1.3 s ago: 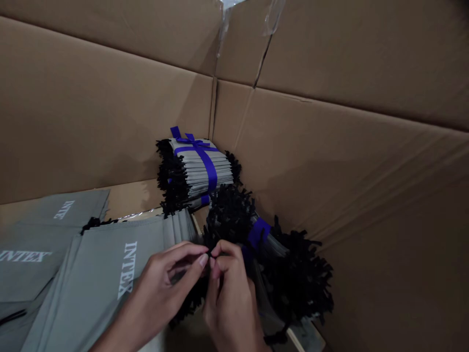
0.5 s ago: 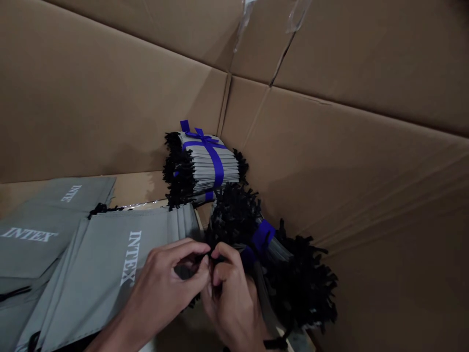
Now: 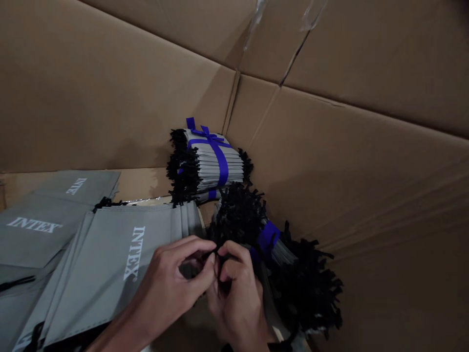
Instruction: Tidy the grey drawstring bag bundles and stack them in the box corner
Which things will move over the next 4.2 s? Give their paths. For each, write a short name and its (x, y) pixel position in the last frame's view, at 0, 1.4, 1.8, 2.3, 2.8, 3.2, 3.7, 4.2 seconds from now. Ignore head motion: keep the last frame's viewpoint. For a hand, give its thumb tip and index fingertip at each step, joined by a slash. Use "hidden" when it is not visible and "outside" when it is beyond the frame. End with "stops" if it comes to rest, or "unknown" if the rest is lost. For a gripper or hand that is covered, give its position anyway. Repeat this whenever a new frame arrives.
left hand: (209, 255)/(220, 252) (210, 259)/(215, 262) (212, 255)/(216, 257) (212, 261)/(218, 261) (210, 261)/(215, 264) (211, 262)/(216, 265) (215, 251)/(218, 249) (205, 246)/(216, 251)
right hand: (217, 268)/(216, 277) (216, 270)/(207, 281) (217, 269)/(213, 285) (212, 272)/(206, 285) (207, 271)/(204, 287) (208, 270)/(204, 286) (230, 259)/(228, 276) (228, 258)/(223, 264)

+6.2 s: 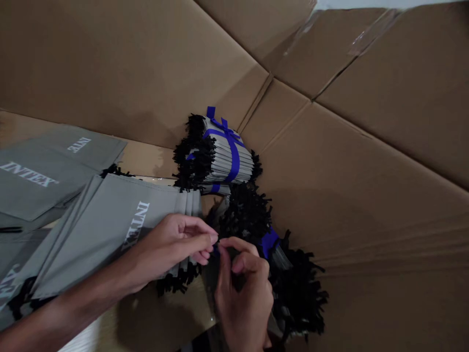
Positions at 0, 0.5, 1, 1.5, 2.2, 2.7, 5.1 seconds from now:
black drawstring cord: (218, 244) (218, 243) (219, 242) (224, 238) (215, 240) (217, 235) hidden
left hand: (224, 239)/(218, 243) (221, 249)/(222, 250) (220, 237)/(217, 236) (228, 246)/(222, 235) (208, 241)/(209, 241) (209, 235)/(213, 237) (220, 210)/(210, 197)
right hand: (223, 251)/(232, 271) (227, 260)/(220, 270) (229, 254)/(235, 258) (232, 243)/(222, 231) (226, 238)/(218, 246) (220, 239)/(214, 239) unknown

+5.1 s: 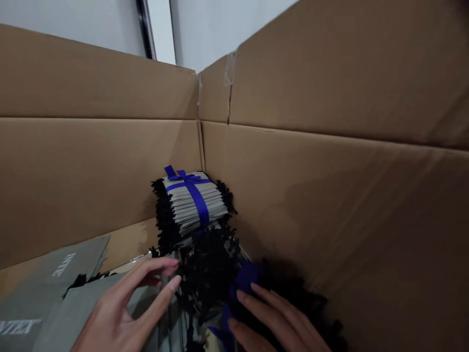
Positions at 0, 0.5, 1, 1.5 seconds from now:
grey bag bundle tied with blue ribbon: hidden hidden (241, 296) (259, 302)

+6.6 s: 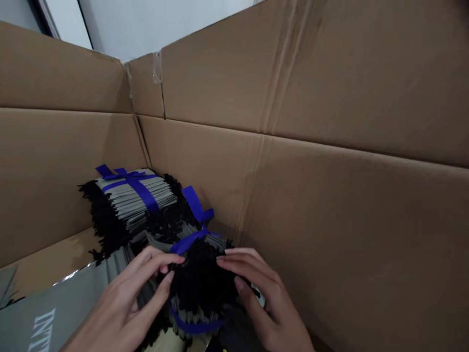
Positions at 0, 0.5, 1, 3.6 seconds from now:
right hand: (238, 280)/(219, 263) (247, 263)/(227, 257) (228, 288)/(220, 256) (232, 300)/(204, 268)

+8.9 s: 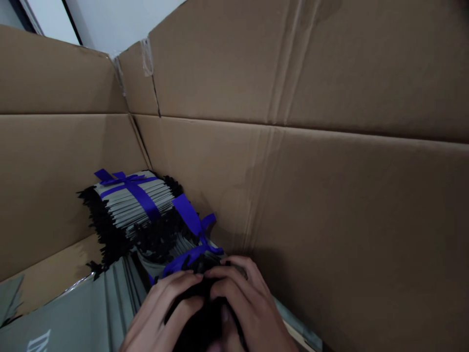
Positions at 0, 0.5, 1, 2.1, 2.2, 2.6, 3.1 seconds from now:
grey bag bundle tied with blue ribbon: (187, 264) (182, 264) (159, 272) (170, 268) (171, 268) (171, 268) (165, 271)
right hand: (232, 309)/(211, 299) (238, 293)/(217, 292) (174, 242)/(153, 245) (187, 241)/(173, 247) (187, 242)/(168, 243) (183, 242)/(165, 233) (186, 235)/(180, 240)

